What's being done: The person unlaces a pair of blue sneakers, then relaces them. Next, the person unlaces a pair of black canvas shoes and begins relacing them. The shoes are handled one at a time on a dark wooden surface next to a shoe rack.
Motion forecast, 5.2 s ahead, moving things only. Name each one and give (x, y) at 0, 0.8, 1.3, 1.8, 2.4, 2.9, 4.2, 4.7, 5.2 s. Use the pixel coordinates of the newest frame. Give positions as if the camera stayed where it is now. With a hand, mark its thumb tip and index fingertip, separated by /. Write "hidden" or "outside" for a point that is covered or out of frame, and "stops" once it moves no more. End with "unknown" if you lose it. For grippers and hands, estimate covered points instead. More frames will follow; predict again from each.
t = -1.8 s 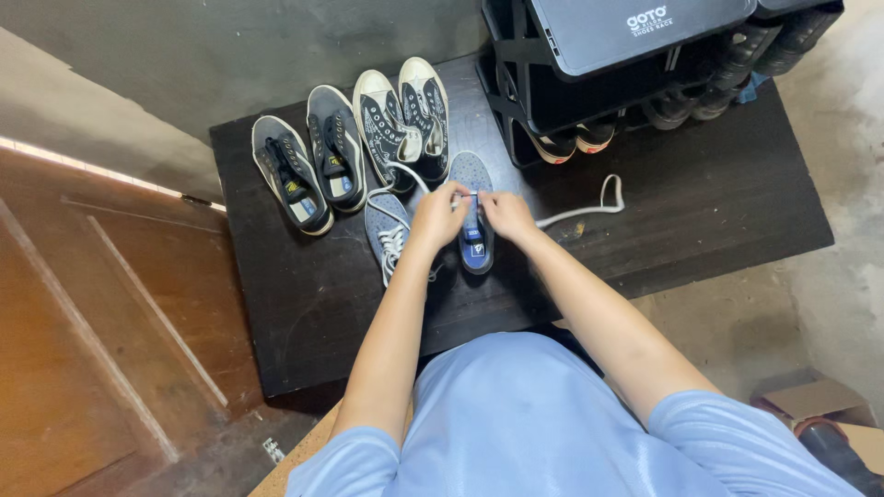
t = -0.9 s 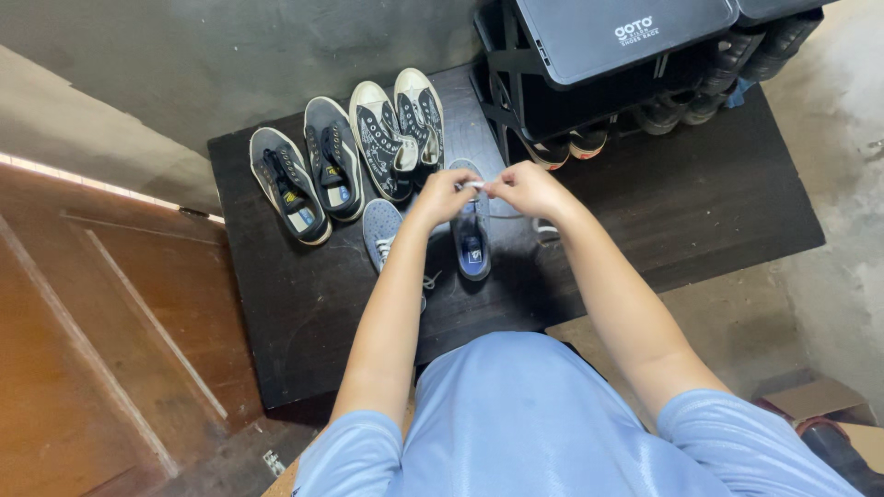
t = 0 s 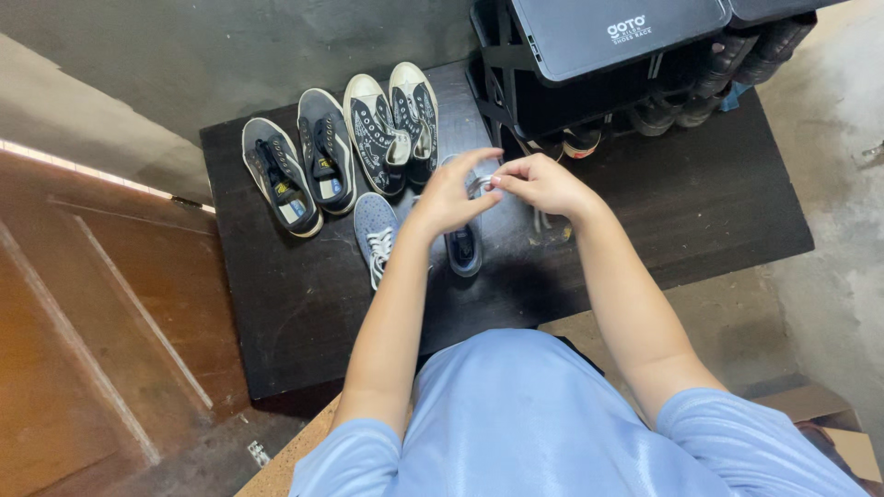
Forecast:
white shoelace: (486, 184) (488, 184) (497, 181) (497, 183) (495, 180) (495, 180) (510, 193) (507, 182) (511, 184)
left hand: (491, 197)/(488, 154) (501, 185)/(496, 164) (493, 186)/(491, 175) (485, 186)/(482, 183) (478, 184)/(475, 180) (476, 183)/(472, 184) (498, 196)/(499, 187) (464, 195)/(458, 183) (506, 183)/(501, 177)
right hand: (496, 183)/(490, 186) (494, 187)/(488, 186) (508, 178)/(503, 179) (512, 176)/(509, 181) (522, 174)/(512, 171) (519, 176)/(512, 173) (510, 167)/(499, 158) (583, 147)/(579, 163) (520, 161)/(501, 165)

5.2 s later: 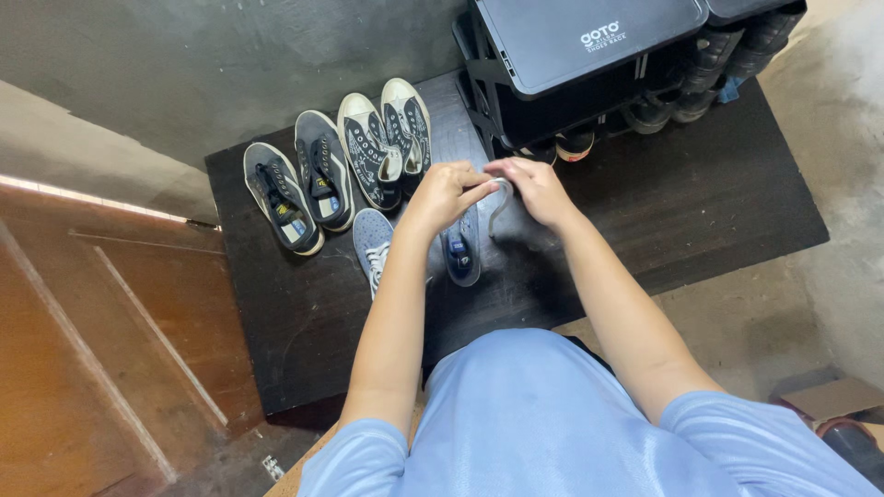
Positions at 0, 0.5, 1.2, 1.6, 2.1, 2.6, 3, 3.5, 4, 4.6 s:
white shoelace: (501, 189) (475, 179) (478, 189) (479, 188) (460, 195) (452, 184) (462, 199) (452, 216) (458, 188) (468, 192)
left hand: (495, 189)/(490, 183) (479, 186)/(472, 179) (470, 199)/(463, 196) (470, 204)/(459, 193) (482, 220)/(442, 177) (469, 175)/(469, 163) (463, 161)/(478, 175) (448, 198)/(443, 208) (454, 162)/(467, 159) (467, 155)/(487, 157)
right hand: (508, 166)/(491, 170) (489, 170)/(500, 175) (488, 170)/(489, 188) (492, 167)/(489, 183) (456, 166)/(463, 178) (467, 173)/(459, 185) (463, 178)/(447, 198) (463, 201)/(459, 214) (458, 198)/(457, 208) (458, 181)/(462, 203)

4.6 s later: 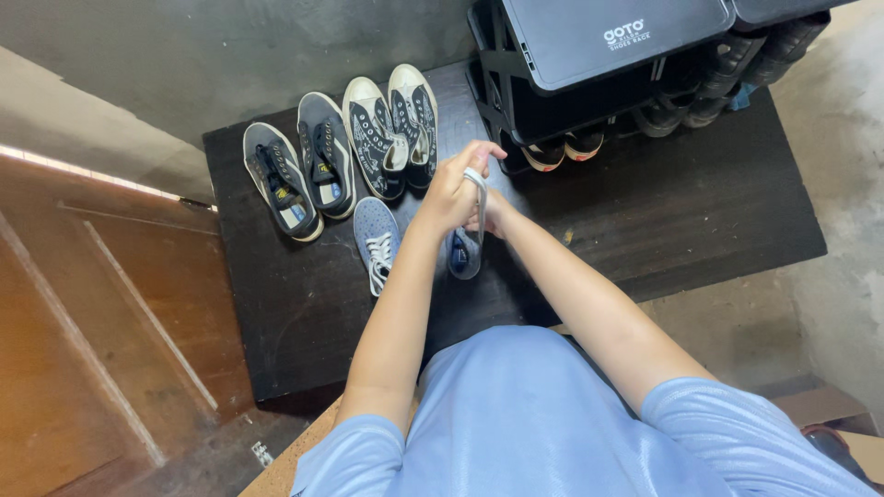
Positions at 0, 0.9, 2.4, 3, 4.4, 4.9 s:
blue canvas sneaker: (463, 235) (463, 219) (464, 209) (464, 212) stops
white shoelace: (479, 189) (444, 165) (450, 190) (455, 193) (482, 201) (481, 199)
left hand: (481, 151)/(500, 154) (403, 116)/(432, 111) (422, 194)/(425, 184) (444, 217)/(432, 217) (472, 206)/(471, 197) (473, 198)/(469, 195)
right hand: (463, 176)/(466, 199) (488, 156)/(494, 170) (459, 213)/(483, 201) (465, 229)/(475, 198) (487, 212)/(484, 205) (486, 212)/(484, 204)

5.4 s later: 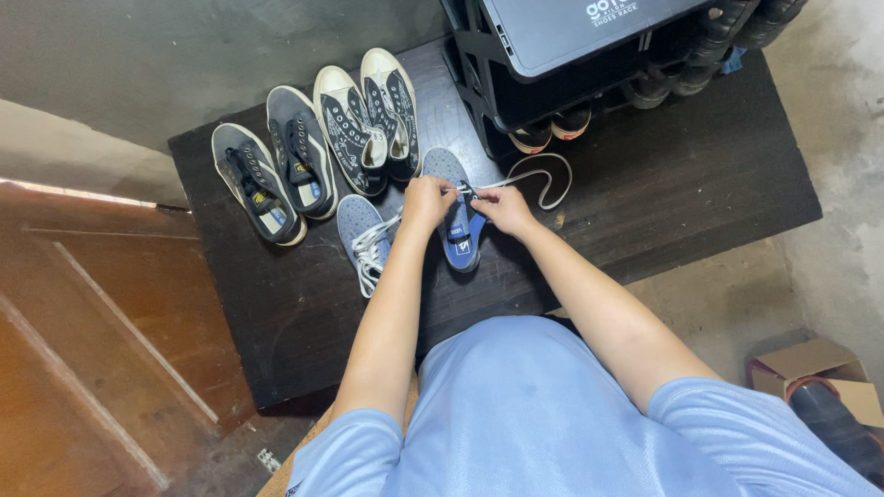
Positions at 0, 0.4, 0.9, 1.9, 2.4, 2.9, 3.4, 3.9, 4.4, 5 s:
white shoelace: (466, 191) (465, 191) (466, 192) (466, 192) (468, 193) (487, 188) (470, 191) (500, 196) (471, 192) (480, 189)
left hand: (456, 192)/(453, 188) (455, 195)/(452, 190) (456, 187)/(451, 186) (458, 190)/(452, 190) (464, 194)/(458, 192) (458, 197)/(451, 196) (456, 193)/(449, 194) (448, 196)/(443, 194) (459, 195)/(453, 191) (440, 197)/(431, 182)
right hand: (473, 205)/(471, 197) (474, 205)/(471, 194) (474, 206)/(471, 194) (473, 205)/(471, 193) (479, 195)/(477, 195) (557, 157)/(551, 156) (470, 194)/(469, 186) (574, 217)/(575, 217) (475, 195)/(476, 186) (500, 211)/(510, 206)

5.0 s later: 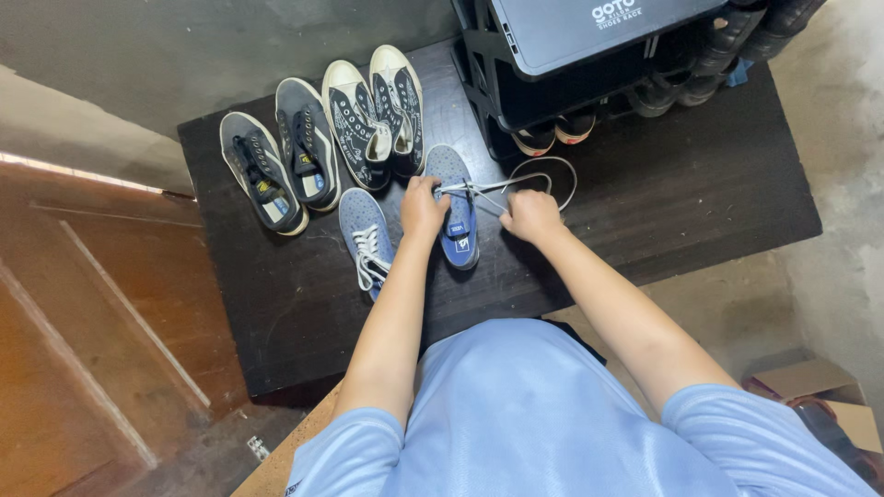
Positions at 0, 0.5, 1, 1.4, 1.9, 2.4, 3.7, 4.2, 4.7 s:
white shoelace: (486, 192) (468, 193) (472, 193) (474, 197) (474, 194) (493, 183) (505, 175) (475, 191) (446, 197)
left hand: (446, 197)/(438, 182) (447, 200)/(435, 187) (445, 201)/(436, 190) (446, 201)/(436, 192) (448, 203)/(437, 193) (476, 198)/(463, 177) (459, 173)/(443, 153) (443, 209)/(436, 201) (440, 210)/(438, 201)
right hand: (505, 215)/(516, 210) (472, 190)/(476, 198) (479, 188)/(482, 185) (481, 184)/(487, 196) (475, 189)/(489, 194) (512, 168)/(512, 175) (624, 118)/(611, 129) (480, 183)/(480, 173) (452, 199)/(453, 195)

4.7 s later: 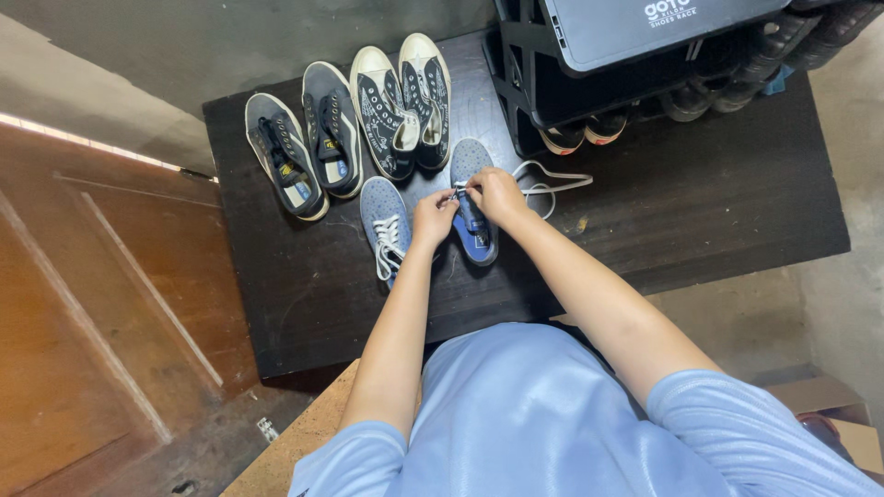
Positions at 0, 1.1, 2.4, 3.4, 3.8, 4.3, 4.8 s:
blue canvas sneaker: (472, 203) (478, 202) (488, 199) (492, 197) (487, 203) stops
white shoelace: (463, 189) (481, 185) (497, 183) (491, 182) (473, 194) (487, 185) (468, 187)
left hand: (455, 202)/(453, 193) (420, 199)/(420, 204) (452, 215)/(446, 213) (471, 201)/(460, 192) (434, 216)/(432, 227) (475, 188)/(469, 182) (450, 200)/(448, 193)
right hand: (470, 191)/(471, 187) (488, 203)/(499, 167) (507, 206)/(527, 180) (513, 203)/(531, 182) (509, 208)/(532, 181) (506, 207)/(523, 179) (493, 210)/(506, 188)

